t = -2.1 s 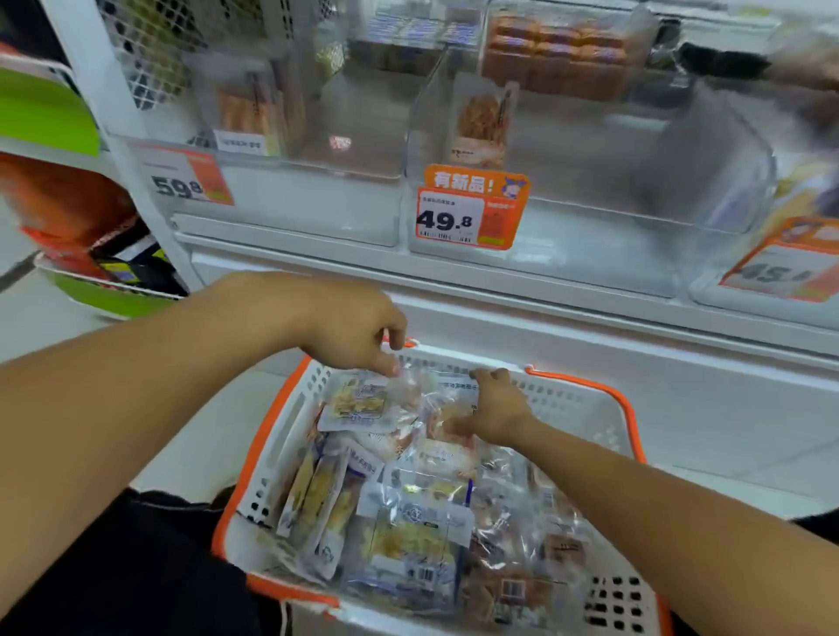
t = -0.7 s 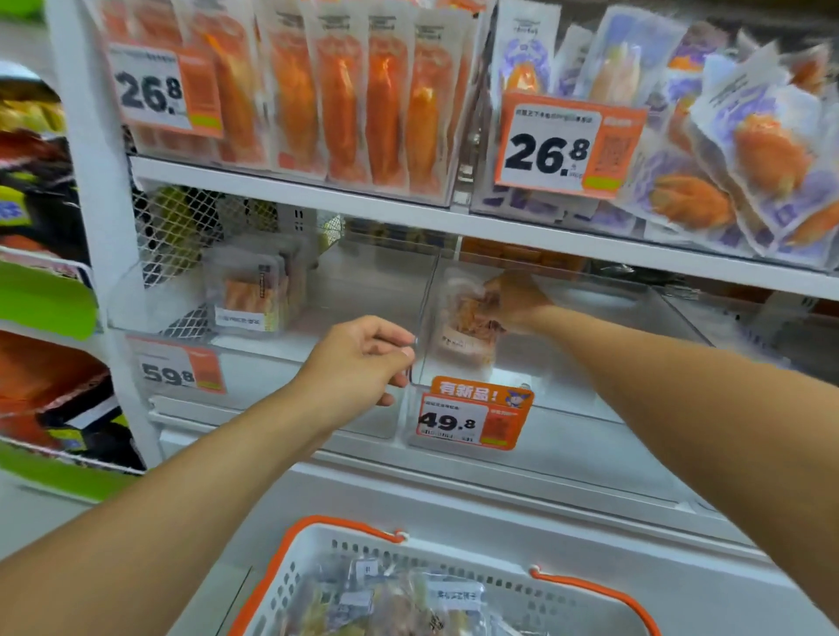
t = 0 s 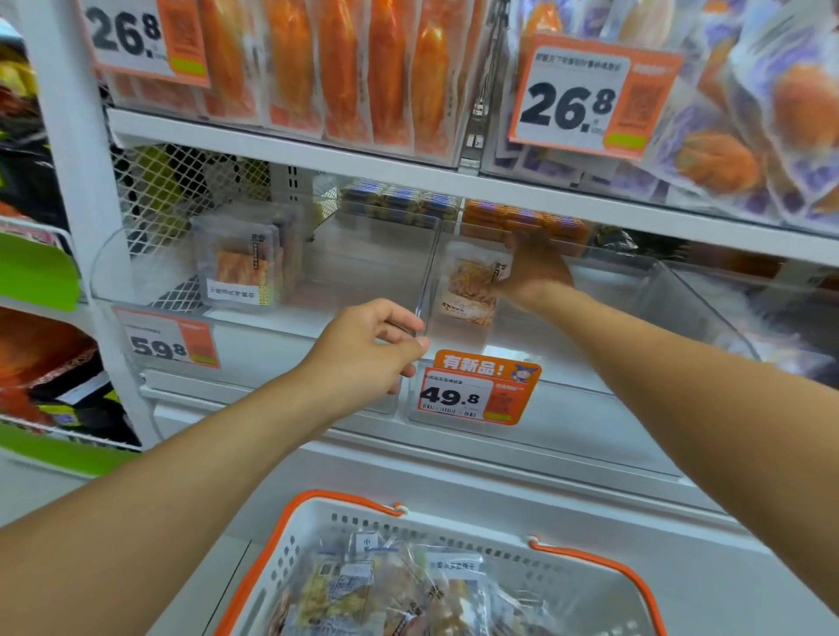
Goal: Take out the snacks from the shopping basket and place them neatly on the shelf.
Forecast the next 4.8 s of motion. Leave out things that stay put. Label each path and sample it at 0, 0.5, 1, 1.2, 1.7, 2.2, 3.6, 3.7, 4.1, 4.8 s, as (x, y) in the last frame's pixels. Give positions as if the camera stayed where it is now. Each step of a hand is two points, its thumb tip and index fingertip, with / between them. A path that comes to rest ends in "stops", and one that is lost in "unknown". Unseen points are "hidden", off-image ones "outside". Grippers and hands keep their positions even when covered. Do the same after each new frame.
clear packet of orange shredded snack: hidden (400, 629) (403, 596) (438, 484) (491, 385) (529, 291) (473, 298) stops
white and blue packet of yellow cod slices: (336, 593) (336, 593) (336, 593) (336, 593) (336, 593) (336, 593) (336, 593) (336, 593) (336, 593) (366, 546)
left hand: (427, 334)/(425, 326) (342, 586)/(323, 551) (368, 545)/(359, 496) (381, 534)/(384, 449) (441, 388)/(443, 376) (389, 339)/(390, 326) (418, 353)/(421, 345) (418, 349)/(420, 344) (332, 587)/(314, 565) (332, 581)/(357, 492)
right hand: (476, 286)/(504, 239) outside/(411, 598) (423, 572)/(415, 575) (473, 460)/(462, 458) (508, 410)/(486, 383) (545, 295)/(542, 300) (482, 272)/(499, 265) (489, 262)/(513, 252) (432, 428)/(464, 462) (379, 497)/(391, 526)

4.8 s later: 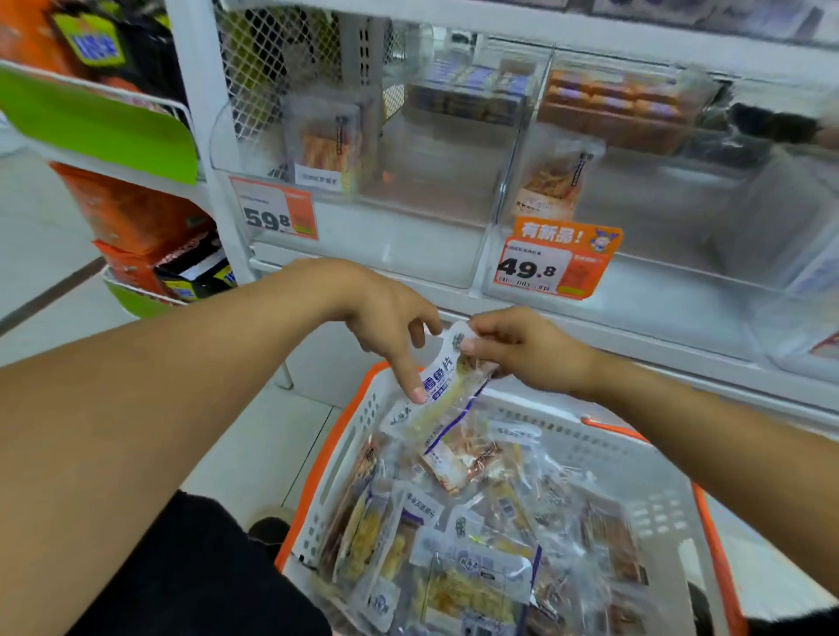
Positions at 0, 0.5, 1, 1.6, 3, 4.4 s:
white and blue packet of yellow cod slices: (443, 391) outside outside outside outside outside
left hand: (426, 395)/(438, 344) (714, 287)/(728, 258) (793, 273)/(799, 256) (769, 277)/(776, 264) (695, 306)/(703, 293) (682, 300)/(694, 285)
right hand: (460, 345)/(471, 366) outside outside outside outside outside

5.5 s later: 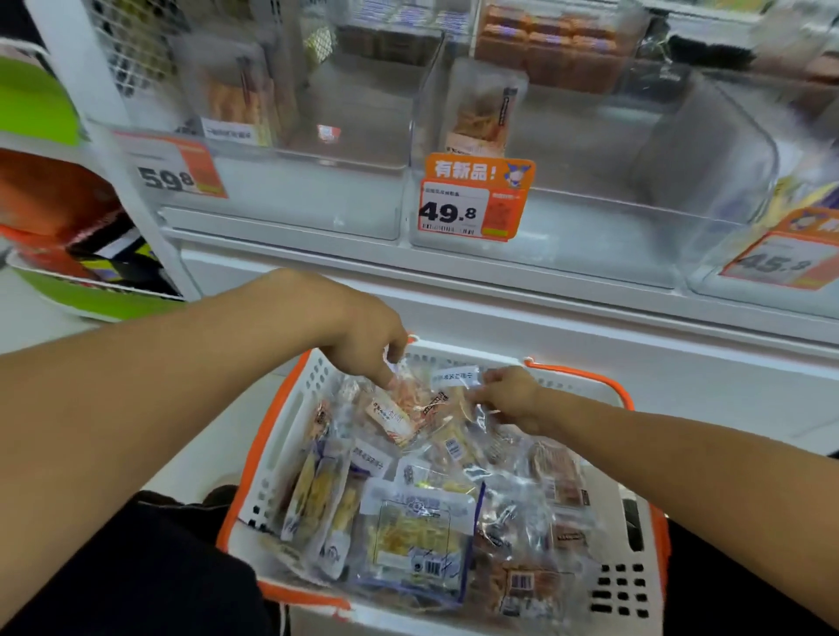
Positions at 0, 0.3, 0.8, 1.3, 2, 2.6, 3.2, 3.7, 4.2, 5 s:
clear packet of tan meat with white label: (454, 396) (464, 312) (348, 45) (217, 96) (227, 105) (213, 89) (225, 106) stops
clear packet of orange shredded snack: (401, 408) (401, 408) (401, 408) hidden hidden hidden (398, 401) (416, 377) (525, 86) (476, 132)
left hand: (403, 377)/(400, 351) (432, 314)/(423, 246) (315, 85)/(297, 70) (30, 45)/(50, 40) (62, 61)/(62, 37) (90, 79)/(98, 64) (359, 327)/(360, 328) (383, 312)/(382, 269) (468, 100)/(467, 81) (408, 210)/(409, 209)
right hand: (467, 400)/(475, 390) (491, 297)/(499, 303) (347, 65)/(327, 59) (235, 108)/(239, 104) (234, 78)/(241, 51) (215, 121)/(251, 103) (402, 411)/(417, 377) (443, 357)/(442, 358) (551, 104)/(553, 104) (477, 136)/(509, 116)

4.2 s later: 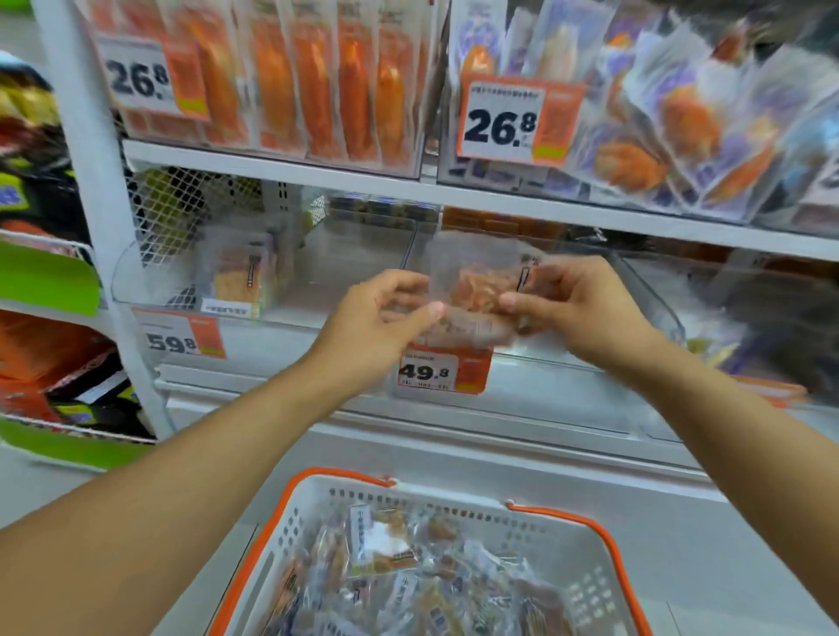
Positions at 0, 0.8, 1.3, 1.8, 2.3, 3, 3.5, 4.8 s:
clear packet of orange shredded snack: (481, 291) (446, 295) (450, 290) stops
white and blue packet of yellow cod slices: hidden hidden hidden outside (435, 465) (831, 308) (694, 352) (718, 355)
left hand: (438, 305)/(437, 288) (391, 376)/(391, 375) (396, 425)/(390, 415) (376, 527)/(365, 506) (406, 509)/(424, 446) (670, 364)/(670, 331) (673, 366)/(666, 333) (426, 578)/(427, 553)
right hand: (502, 305)/(504, 305) (448, 300)/(473, 284) (494, 255)/(516, 266) outside (436, 411)/(425, 408) outside (723, 370)/(746, 365) outside/(516, 605)

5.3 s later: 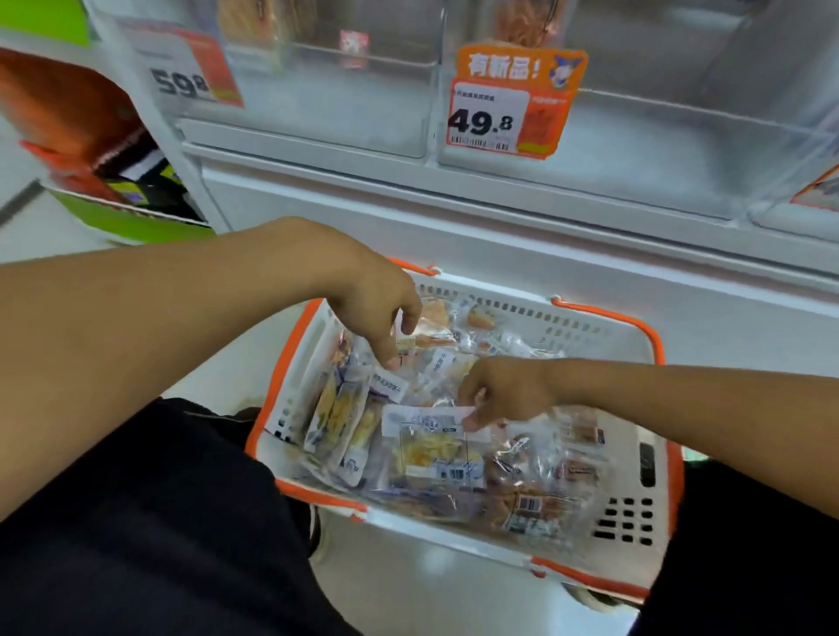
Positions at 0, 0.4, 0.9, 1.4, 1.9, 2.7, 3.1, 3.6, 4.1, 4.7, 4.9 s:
white and blue packet of yellow cod slices: (434, 449) (497, 180) (651, 111) outside outside outside outside outside outside outside outside
left hand: (400, 367)/(413, 329) (502, 282)/(509, 240) (611, 118)/(611, 125) outside outside outside outside outside outside outside outside
right hand: (462, 428)/(488, 421) (544, 115)/(527, 164) (743, 60)/outside outside outside outside outside outside outside outside outside

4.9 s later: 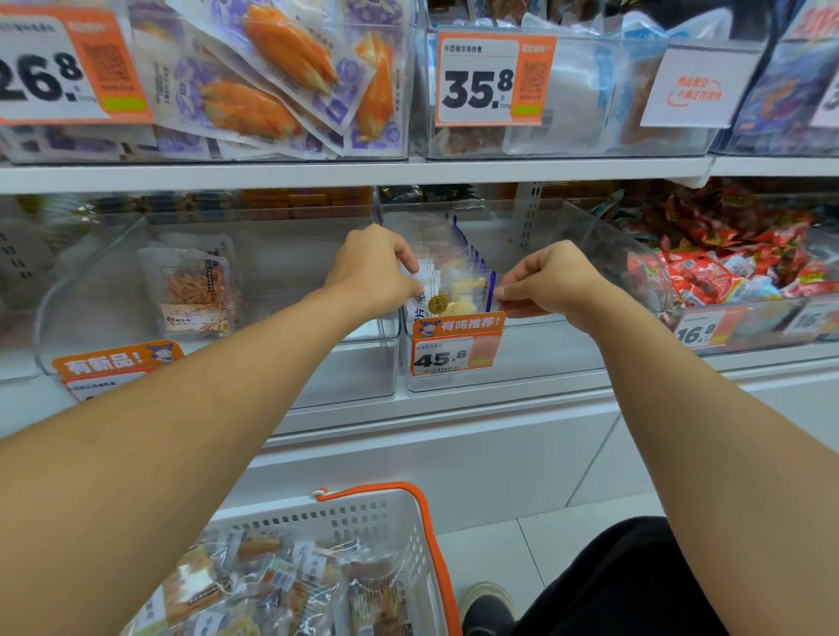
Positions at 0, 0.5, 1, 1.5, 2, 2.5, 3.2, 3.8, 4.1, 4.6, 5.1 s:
clear packet of orange shredded snack: outside outside outside outside (133, 279) (171, 301) (170, 300) (139, 304) (139, 304) (139, 304) hidden
clear packet of reddish meat strips with white label: hidden hidden hidden hidden hidden hidden hidden hidden outside (122, 482) (30, 329)
left hand: (423, 284)/(414, 271) (377, 317)/(359, 302) outside outside/(124, 570) (87, 367)/(76, 326) (59, 351)/(43, 332) (33, 376)/(4, 379) outside outside/(36, 624) (52, 503)/(90, 451) (4, 380)/(37, 347)
right hand: (498, 292)/(504, 295) (389, 297)/(416, 297) outside (185, 589)/(175, 603) (202, 290)/(160, 284) (185, 299)/(192, 286) (178, 299)/(200, 255) outside/(163, 635) outside (142, 409)/(107, 417) (19, 361)/(26, 347)

